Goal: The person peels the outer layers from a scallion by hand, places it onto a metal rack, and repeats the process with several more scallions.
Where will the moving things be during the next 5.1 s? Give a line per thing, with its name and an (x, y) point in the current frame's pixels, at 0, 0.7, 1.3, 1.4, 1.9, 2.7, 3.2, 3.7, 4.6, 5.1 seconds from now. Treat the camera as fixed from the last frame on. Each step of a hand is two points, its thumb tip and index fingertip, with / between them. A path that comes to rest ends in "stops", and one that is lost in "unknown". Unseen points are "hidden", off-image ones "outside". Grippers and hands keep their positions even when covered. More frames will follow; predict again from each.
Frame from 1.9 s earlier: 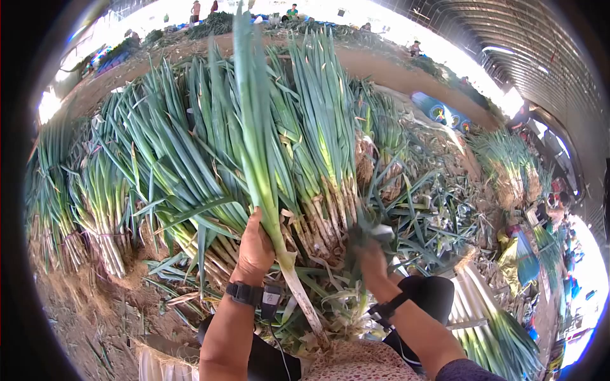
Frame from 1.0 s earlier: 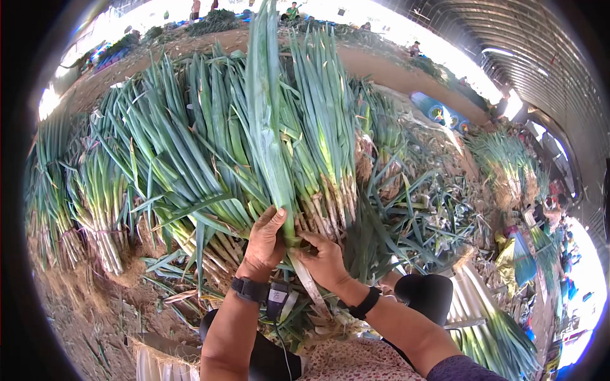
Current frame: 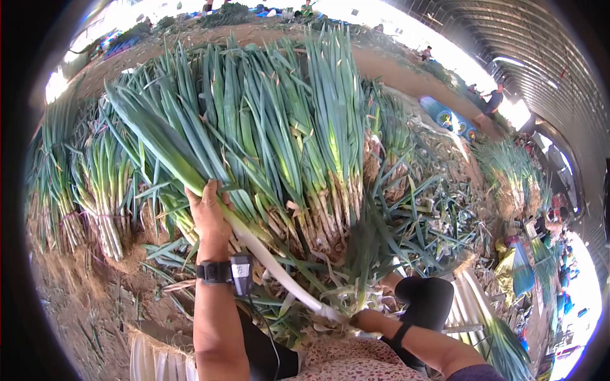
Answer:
large scallion: (202, 189) (185, 192) (179, 191) (182, 191) (180, 189) (170, 191) (253, 161) (426, 206) (510, 334) (489, 331)
left hand: (210, 183)/(198, 178) (189, 179)/(171, 181) (192, 181)/(193, 187) (195, 181)/(197, 188) (188, 181)/(189, 174) (187, 184)/(188, 183) (287, 206)/(281, 195) (387, 250)/(386, 235) (356, 262)/(351, 253) (334, 239)/(330, 236)
right hand: (350, 325)/(353, 323) (329, 299)/(317, 281) (369, 331)/(358, 318) (361, 312)/(353, 294) (333, 302)/(319, 291) (374, 306)/(365, 302) (342, 303)/(338, 282) (408, 255)/(402, 238) (504, 340)/(507, 330) (479, 333)/(482, 326)

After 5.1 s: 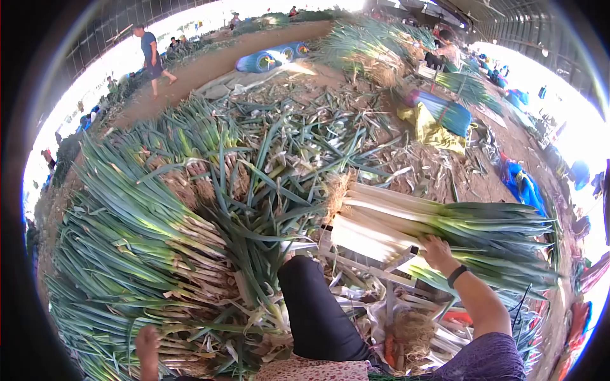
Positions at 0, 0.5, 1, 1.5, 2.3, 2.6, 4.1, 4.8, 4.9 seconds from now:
large scallion: hidden hidden hidden (161, 259) (144, 282) (119, 298) (125, 320) (130, 304) (124, 307)
left hand: (154, 333)/(154, 331) (135, 340)/(136, 341) (123, 336)/(127, 339) (132, 339)/(136, 337) (133, 339)/(136, 338) (135, 327)/(141, 323) (134, 330)/(137, 328) (126, 338)/(122, 324) (117, 339)/(117, 325)
right hand: (422, 252)/(421, 239) (418, 243)/(421, 234) (216, 260)/(212, 260) (187, 290)/(193, 281) (172, 310)/(176, 310) (168, 331)/(175, 330) (160, 358)/(158, 348) (165, 343)/(165, 337) (157, 342)/(162, 347)

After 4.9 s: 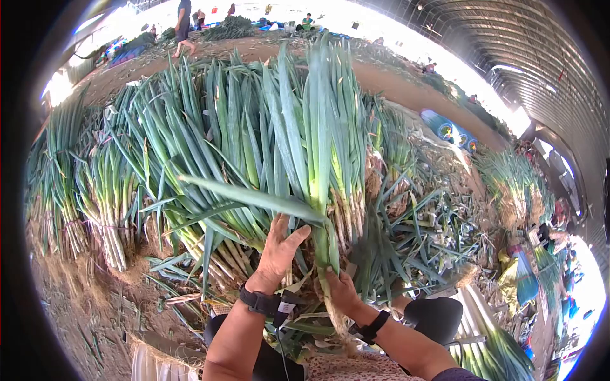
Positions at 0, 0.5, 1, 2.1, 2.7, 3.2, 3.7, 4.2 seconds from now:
large scallion: (318, 205) (292, 208) (323, 220) (303, 225) (316, 225) (308, 223) (314, 220) (253, 191)
long green scallion leaf: hidden hidden hidden (479, 217) (368, 281) stops
left hand: (307, 227)/(299, 210) (304, 223)/(303, 223) (328, 248)/(328, 237) (298, 221)/(315, 226) (324, 229)/(326, 232) (329, 228)/(322, 224) (334, 252)/(334, 240) (276, 207)/(271, 206)
right hand: (327, 268)/(316, 274) (365, 281)/(360, 284) (323, 275)/(325, 253) (400, 263)/(402, 259) (331, 280)/(335, 271) (337, 277)/(339, 268) (353, 281)/(350, 272) (359, 361)/(360, 359)

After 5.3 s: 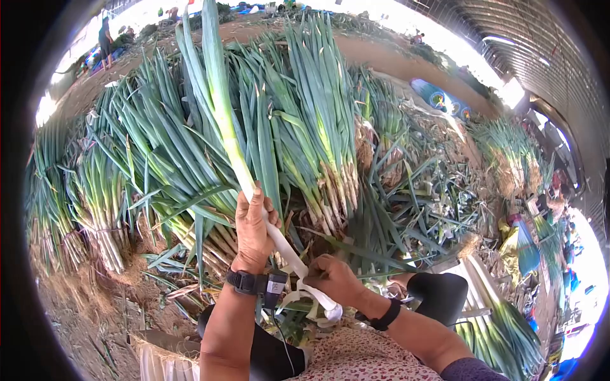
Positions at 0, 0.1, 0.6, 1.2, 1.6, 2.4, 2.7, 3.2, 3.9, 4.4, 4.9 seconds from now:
large scallion: (235, 157) (235, 157) (224, 164) (228, 161) (225, 162) (199, 162) (210, 156) (213, 155) (221, 148) (217, 147) (194, 139)
left hand: (257, 190)/(260, 187) (258, 188)/(261, 185) (244, 182)/(245, 186) (248, 184)/(248, 170) (248, 182)/(246, 176) (222, 174)/(222, 179) (232, 177)/(230, 166) (235, 178)/(233, 161) (240, 177)/(244, 159) (234, 184)/(243, 161) (209, 194)/(229, 164)
right hand: (307, 280)/(312, 271) (308, 278)/(313, 270) (329, 280)/(329, 276) (313, 278)/(316, 266) (310, 284)/(313, 278) (309, 284)/(309, 272) (306, 289)/(314, 285) (307, 292)/(313, 287) (308, 290)/(313, 285) (308, 293)/(314, 291) (333, 305)/(336, 304)

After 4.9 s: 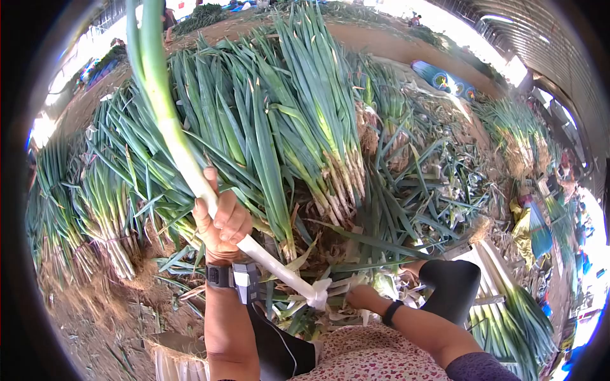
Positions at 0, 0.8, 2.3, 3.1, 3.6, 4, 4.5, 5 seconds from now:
large scallion: (177, 145) (176, 140) (182, 171) (198, 163) (235, 146) (238, 143) (217, 147) (206, 159)
left hand: (197, 198)/(214, 166) (202, 199)/(217, 167) (190, 177)/(197, 167) (206, 171)/(213, 166) (265, 170)/(260, 154) (268, 177)/(263, 158) (244, 177)/(244, 153) (220, 178)/(226, 154)
right hand: (342, 298)/(346, 296) (308, 280)/(304, 271) (386, 282)/(374, 260) (342, 297)/(338, 267) (322, 298)/(313, 287) (317, 302)/(311, 297) (316, 296)/(308, 290) (325, 310)/(318, 304)

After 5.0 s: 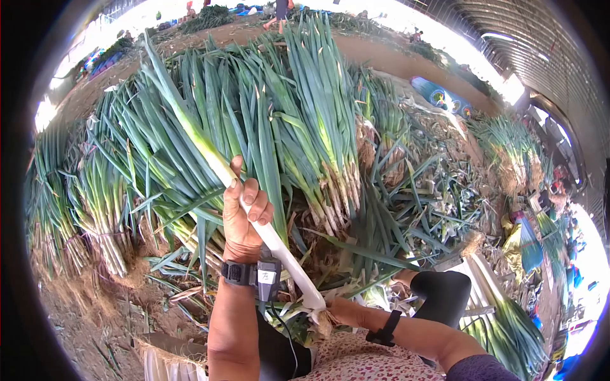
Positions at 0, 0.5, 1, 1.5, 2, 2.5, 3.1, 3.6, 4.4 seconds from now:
large scallion: (214, 160) (185, 169) (196, 171) (369, 167) (527, 278) (505, 324) (504, 323) (509, 319) (499, 315)
left hand: (232, 180)/(239, 157) (225, 173)/(228, 159) (230, 178)/(229, 165) (368, 231)/(362, 216) (493, 274)/(501, 257) (455, 260)/(462, 245) (480, 260)/(485, 249) (482, 269)/(486, 260) (470, 240)/(467, 231)
right hand: (321, 316)/(314, 310) (340, 279)/(322, 287) (392, 317)/(386, 307) (452, 318)/(448, 304) (528, 283)/(528, 273) (512, 332)/(512, 319) (515, 325)/(511, 320) (510, 323)/(504, 322) (495, 321)/(497, 318)

